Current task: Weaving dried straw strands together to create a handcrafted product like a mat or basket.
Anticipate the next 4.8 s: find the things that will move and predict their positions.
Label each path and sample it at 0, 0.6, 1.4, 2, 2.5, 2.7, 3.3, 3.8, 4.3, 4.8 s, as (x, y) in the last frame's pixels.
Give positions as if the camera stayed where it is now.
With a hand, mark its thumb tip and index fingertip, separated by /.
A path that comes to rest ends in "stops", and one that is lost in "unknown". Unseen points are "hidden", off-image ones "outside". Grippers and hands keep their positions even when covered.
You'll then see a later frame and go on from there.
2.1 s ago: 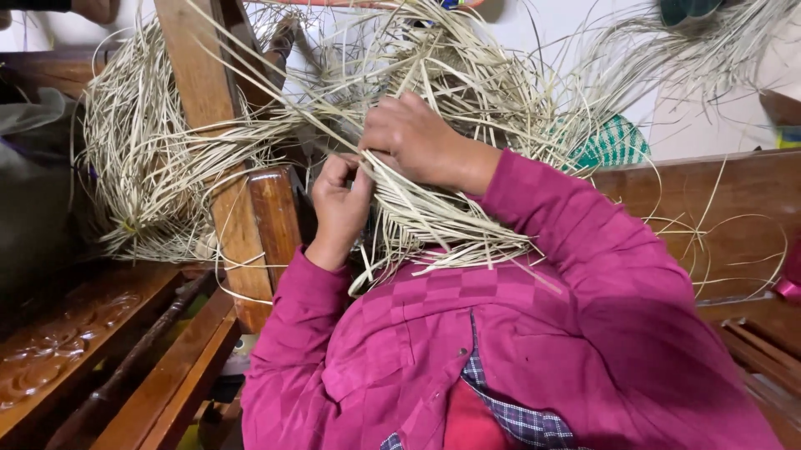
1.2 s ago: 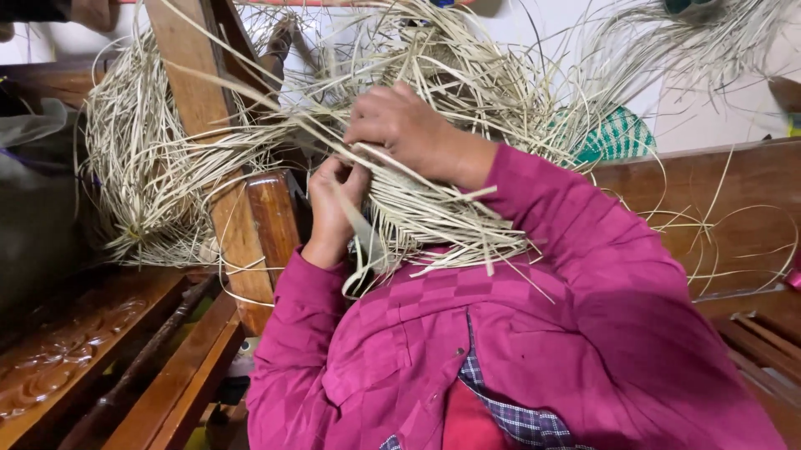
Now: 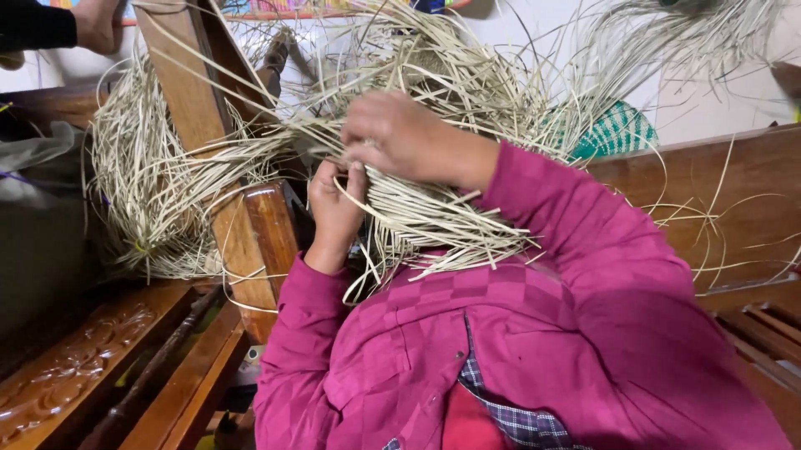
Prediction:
partly woven straw basket: (436, 172) (434, 165) (435, 163) (433, 161) (436, 156) (437, 157) (457, 163) (454, 160) (453, 162) (464, 161)
left hand: (355, 161)/(357, 173) (325, 127)/(328, 134) (365, 136)/(365, 145) (364, 134)/(367, 140) (344, 146)/(344, 152) (373, 198)/(367, 195) (437, 176)/(441, 174) (431, 176)/(436, 177) (430, 175)/(433, 175) (425, 175)/(429, 184)
right hand: (339, 153)/(349, 143) (381, 195)/(381, 182) (386, 174)/(393, 151) (398, 153)/(402, 152) (460, 172)/(459, 175) (457, 174)/(453, 174) (497, 168)/(481, 169) (517, 152)/(507, 150) (536, 137)/(530, 142) (616, 152)/(601, 153)

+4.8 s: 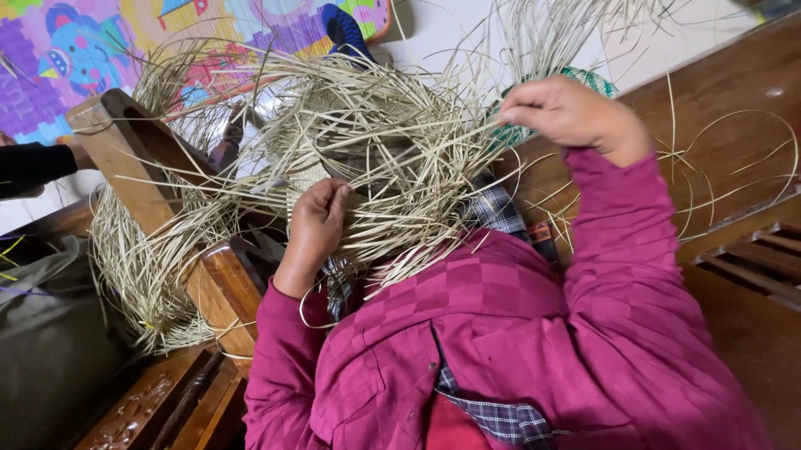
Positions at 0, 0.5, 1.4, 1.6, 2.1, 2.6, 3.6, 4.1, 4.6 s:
partly woven straw basket: (373, 169) (377, 169) (361, 174) (363, 173) (358, 174) (325, 196) (340, 189) (344, 176) (340, 174)
left hand: (346, 190)/(353, 198) (351, 191)/(354, 195) (389, 214)/(393, 207) (385, 213)/(389, 209) (408, 225)/(406, 216) (295, 226)/(295, 222) (277, 218)/(252, 206) (283, 201)/(284, 205) (287, 202)/(287, 209)
right hand: (503, 120)/(496, 124) (372, 193)/(365, 167) (464, 171)/(459, 171) (464, 166)/(465, 160) (589, 27)/(557, 30) (293, 228)/(282, 208) (294, 192)/(295, 192) (278, 186)/(281, 188) unknown

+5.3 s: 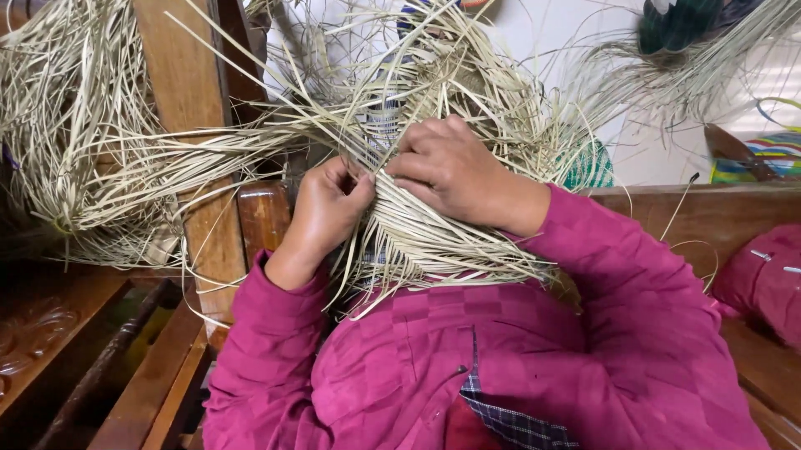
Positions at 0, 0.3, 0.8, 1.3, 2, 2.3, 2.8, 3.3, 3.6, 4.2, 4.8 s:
partly woven straw basket: (448, 185) (448, 188) (447, 191) (454, 188) (457, 190) (460, 193) (466, 186) (468, 182) (464, 185) (455, 184) (452, 189)
left hand: (372, 176)/(369, 183) (373, 172)/(374, 179) (372, 176)/(377, 174) (371, 169)/(375, 168) (376, 174)/(376, 179) (375, 175)/(378, 177) (379, 167)/(375, 168) (383, 167)/(377, 174) (384, 163)/(377, 171) (366, 186)/(367, 185) (362, 185)/(369, 184)
right hand: (393, 182)/(392, 171) (378, 175)/(380, 171) (383, 190)/(384, 181) (386, 196)/(390, 190) (357, 165)/(358, 154) (388, 163)/(398, 170) (423, 203)/(425, 209) (639, 205)/(634, 204) (666, 199)/(663, 200) (384, 194)/(393, 178) (394, 188)/(394, 179)

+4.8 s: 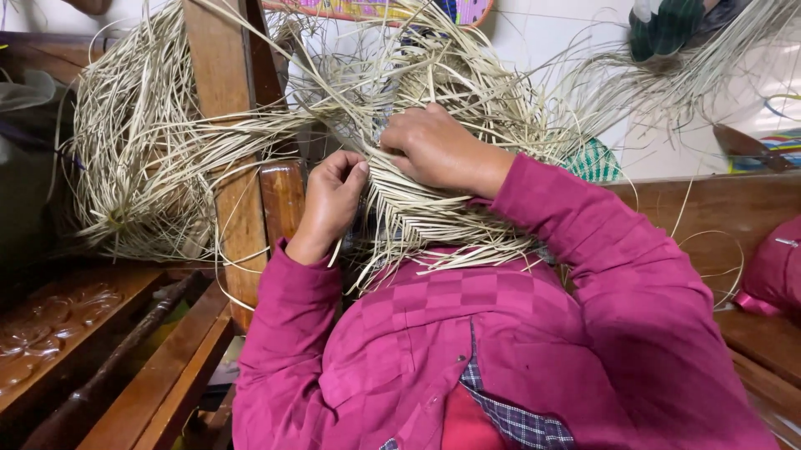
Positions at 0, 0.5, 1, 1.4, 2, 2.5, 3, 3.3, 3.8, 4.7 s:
left hand: (364, 164)/(370, 163) (365, 165)/(371, 163) (364, 165)/(368, 164) (366, 167)/(371, 166) (367, 163)/(371, 165) (368, 162)/(370, 170) (369, 160)/(368, 160) (367, 156)/(370, 160) (366, 165)/(364, 167) (386, 133)/(380, 149)
right hand: (392, 164)/(391, 155) (397, 170)/(390, 152) (375, 169)/(356, 152) (364, 167)/(367, 157) (378, 183)/(383, 170) (364, 148)/(356, 142) (367, 157)/(371, 152) (379, 167)/(378, 160) (342, 128)/(343, 118) (417, 158)/(427, 159)

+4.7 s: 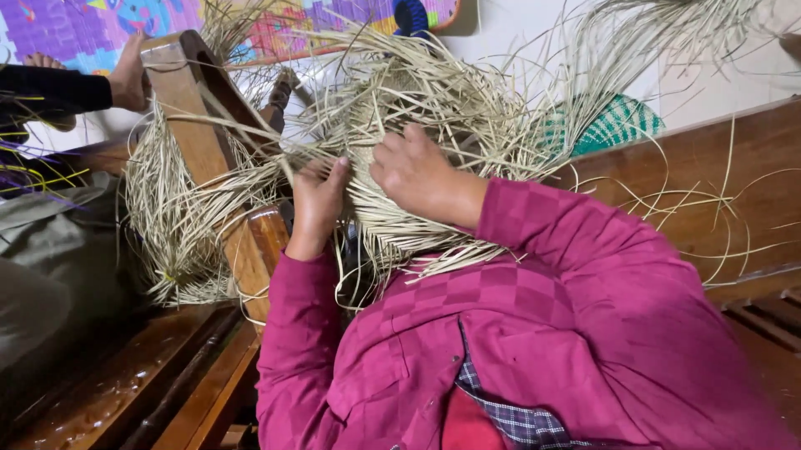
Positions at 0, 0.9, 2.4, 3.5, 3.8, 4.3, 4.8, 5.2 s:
partly woven straw basket: (419, 165) (424, 170) (406, 191) (416, 196) (414, 191) (416, 193) (412, 185) (413, 187)
left hand: (344, 156)/(346, 171) (364, 149)/(359, 157) (370, 194)/(368, 199) (367, 192)/(367, 198) (351, 180)/(360, 198) (365, 233)/(362, 233) (362, 223)/(363, 223) (355, 223)/(361, 219)
right hand: (372, 174)/(383, 173) (439, 129)/(439, 113) (386, 198)/(375, 196) (383, 220)/(357, 204) (362, 294)/(343, 305) (351, 323)/(347, 318) (389, 239)/(381, 226) (395, 241)/(392, 232)

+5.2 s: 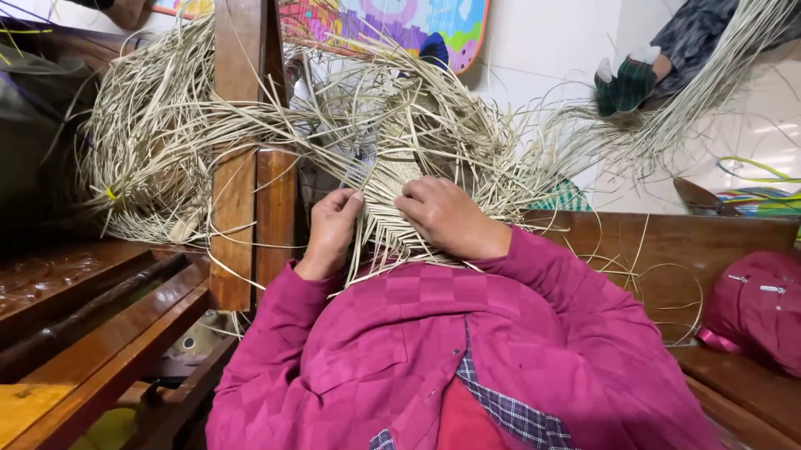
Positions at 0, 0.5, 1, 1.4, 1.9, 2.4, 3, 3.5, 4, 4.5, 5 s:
right hand: (402, 215)/(401, 206) (372, 190)/(373, 186) (371, 190)/(365, 177) (354, 195)/(354, 190) (363, 200)/(372, 199) (338, 174)/(343, 174) (357, 184)/(355, 177) (365, 187)/(377, 193) (346, 160)/(340, 148) (377, 183)/(374, 181) (358, 177)/(356, 170)

